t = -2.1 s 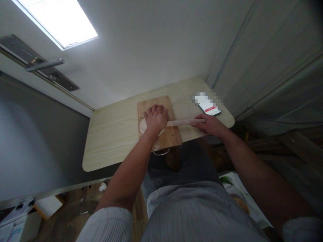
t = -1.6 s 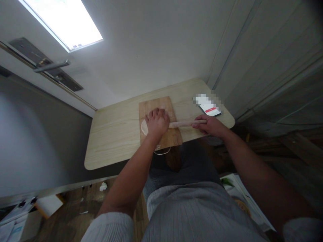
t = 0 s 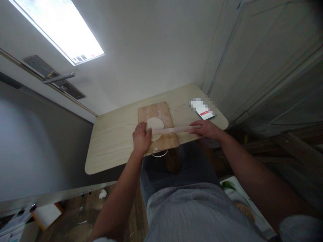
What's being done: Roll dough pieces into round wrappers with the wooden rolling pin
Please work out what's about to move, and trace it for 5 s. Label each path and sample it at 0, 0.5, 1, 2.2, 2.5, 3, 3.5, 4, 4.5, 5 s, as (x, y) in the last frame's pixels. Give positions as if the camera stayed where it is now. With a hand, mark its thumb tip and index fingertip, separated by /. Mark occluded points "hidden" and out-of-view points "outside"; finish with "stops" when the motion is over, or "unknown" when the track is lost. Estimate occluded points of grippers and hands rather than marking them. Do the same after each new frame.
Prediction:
wooden rolling pin: (175, 130) (176, 128) (177, 126) (177, 123) (177, 124) (179, 124) (178, 124) (179, 125) (179, 126) (178, 128)
left hand: (149, 128)/(147, 123) (151, 131)/(144, 126) (153, 132)/(144, 127) (159, 128)/(153, 119) (162, 109)/(158, 110) (163, 109)/(160, 109) (163, 111)/(162, 111) (164, 114)/(163, 112) (164, 116)/(163, 113) (164, 119)/(164, 115)
right hand: (189, 133)/(189, 128) (189, 131)/(189, 127) (190, 130)/(190, 126) (191, 127)/(190, 125) (190, 128)/(190, 126) (190, 123)/(192, 122) (190, 124)/(191, 123) (190, 123)/(191, 124) (189, 123)/(191, 123) (189, 126)/(191, 125)

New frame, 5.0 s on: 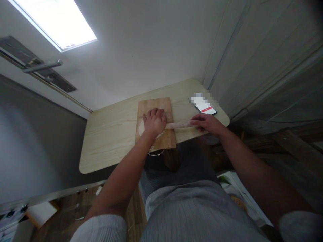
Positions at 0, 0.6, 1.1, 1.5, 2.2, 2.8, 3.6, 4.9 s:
wooden rolling pin: (179, 125) (179, 129) (177, 127) (173, 121) (174, 120) (175, 122) (175, 123) (175, 128)
left hand: (164, 115)/(164, 111) (167, 123)/(165, 118) (167, 131)/(165, 124) (157, 115)/(155, 115) (156, 105)/(155, 105) (157, 107)/(155, 107) (159, 110)/(157, 108) (160, 120)/(159, 114)
right hand: (190, 123)/(192, 122) (192, 133)/(190, 125) (191, 131)/(189, 126) (190, 124)/(189, 121) (191, 121)/(189, 118) (191, 118)/(190, 119) (191, 120)/(190, 121) (189, 123)/(191, 125)

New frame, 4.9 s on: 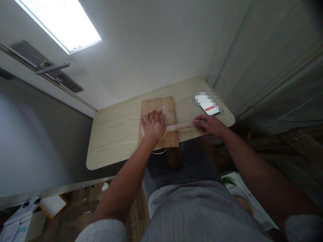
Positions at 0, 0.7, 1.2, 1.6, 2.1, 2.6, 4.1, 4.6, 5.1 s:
wooden rolling pin: (178, 126) (179, 135) (186, 135) (179, 133) (176, 129) (174, 119) (177, 121) (178, 122) (178, 125)
round flat dough wrapper: (154, 128) (154, 128) (154, 128) (152, 126) (154, 125) (155, 119) stops
left hand: (163, 118)/(162, 112) (167, 130)/(164, 122) (160, 138)/(146, 130) (149, 137)/(142, 128) (154, 135)/(145, 126) (157, 126)/(147, 119) (167, 105)/(166, 102) (167, 108)/(166, 104) (166, 112)/(166, 106)
right hand: (192, 122)/(194, 124) (191, 138)/(193, 135) (196, 145)/(201, 147) (189, 143)/(196, 144) (185, 141)/(191, 142) (183, 126)/(186, 124) (194, 117)/(196, 123) (194, 121)/(195, 125) (193, 126)/(195, 128)

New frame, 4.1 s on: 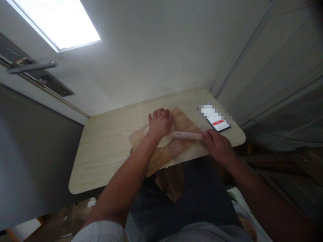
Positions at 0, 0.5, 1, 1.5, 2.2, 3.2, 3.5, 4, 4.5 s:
wooden rolling pin: (183, 135) (183, 137) (184, 141) (184, 143) (185, 146) (183, 154) (189, 147) (186, 146) (183, 141)
wooden cutting board: (166, 141) (166, 141) (166, 141) (166, 141) (166, 141) (167, 140) (166, 140) (162, 139) (157, 138)
round flat dough wrapper: (160, 134) (160, 134) (160, 134) (160, 134) (160, 134) (160, 134) (160, 134) (153, 135) (151, 134)
left hand: (172, 117)/(170, 113) (172, 120)/(170, 115) (171, 125)/(170, 118) (170, 129)/(169, 122) (171, 134)/(169, 126) (150, 136)/(149, 128) (150, 141)/(146, 132) (151, 154)/(140, 142) (151, 161)/(141, 148)
right hand: (203, 133)/(204, 139) (203, 138)/(203, 141) (202, 143)/(203, 145) (201, 147)/(203, 146) (200, 151)/(203, 148) (199, 162)/(201, 160) (202, 159)/(204, 159) (199, 158)/(202, 158) (196, 152)/(199, 153)

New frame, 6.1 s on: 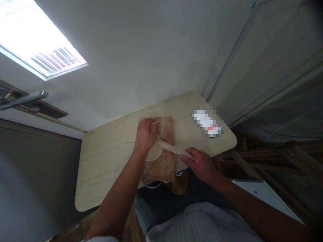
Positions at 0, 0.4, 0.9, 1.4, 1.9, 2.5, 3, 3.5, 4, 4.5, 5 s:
wooden rolling pin: (172, 148) (172, 148) (175, 142) (175, 148) (180, 153) (181, 147) (181, 144) (182, 147) (181, 145) (181, 139) (182, 144)
left hand: (157, 122)/(158, 122) (161, 123)/(162, 121) (164, 119)/(162, 114) (158, 122)/(158, 119) (156, 131)/(155, 127) (155, 133)/(155, 126) (158, 123)/(158, 119) (157, 131)/(157, 125) (156, 132)/(157, 123) (157, 121)/(158, 116) (159, 127)/(158, 122)
right hand: (182, 156)/(185, 155) (182, 159)/(186, 157) (187, 150)/(188, 148) (186, 158)/(189, 158) (195, 162)/(197, 158) (200, 154)/(202, 149) (201, 151)/(202, 147) (201, 154)/(202, 149) (201, 152)/(202, 147) (202, 143)/(203, 138) (201, 150)/(202, 146)

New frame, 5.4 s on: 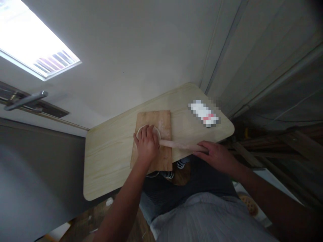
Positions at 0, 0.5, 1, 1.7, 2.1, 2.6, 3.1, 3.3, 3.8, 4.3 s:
wooden rolling pin: (179, 146) (183, 141) (183, 145) (186, 147) (186, 143) (186, 136) (186, 142) (185, 146) (181, 146) (183, 141)
round flat dough wrapper: (148, 137) (149, 137) (154, 140) stops
left hand: (155, 134)/(154, 126) (151, 136)/(143, 130) (154, 138)/(151, 130) (165, 132)/(164, 123) (167, 126)/(166, 118) (169, 116)/(168, 109) (167, 122)/(167, 115) (166, 128)/(165, 120) (159, 124)/(157, 117) (165, 113)/(163, 110)
right hand: (195, 152)/(198, 151) (197, 152)/(199, 152) (199, 155)/(201, 155) (201, 156)/(203, 154) (203, 148)/(204, 145) (205, 139)/(204, 142) (203, 149)/(203, 147) (202, 154)/(200, 152) (197, 157)/(195, 153) (198, 149)/(198, 147)

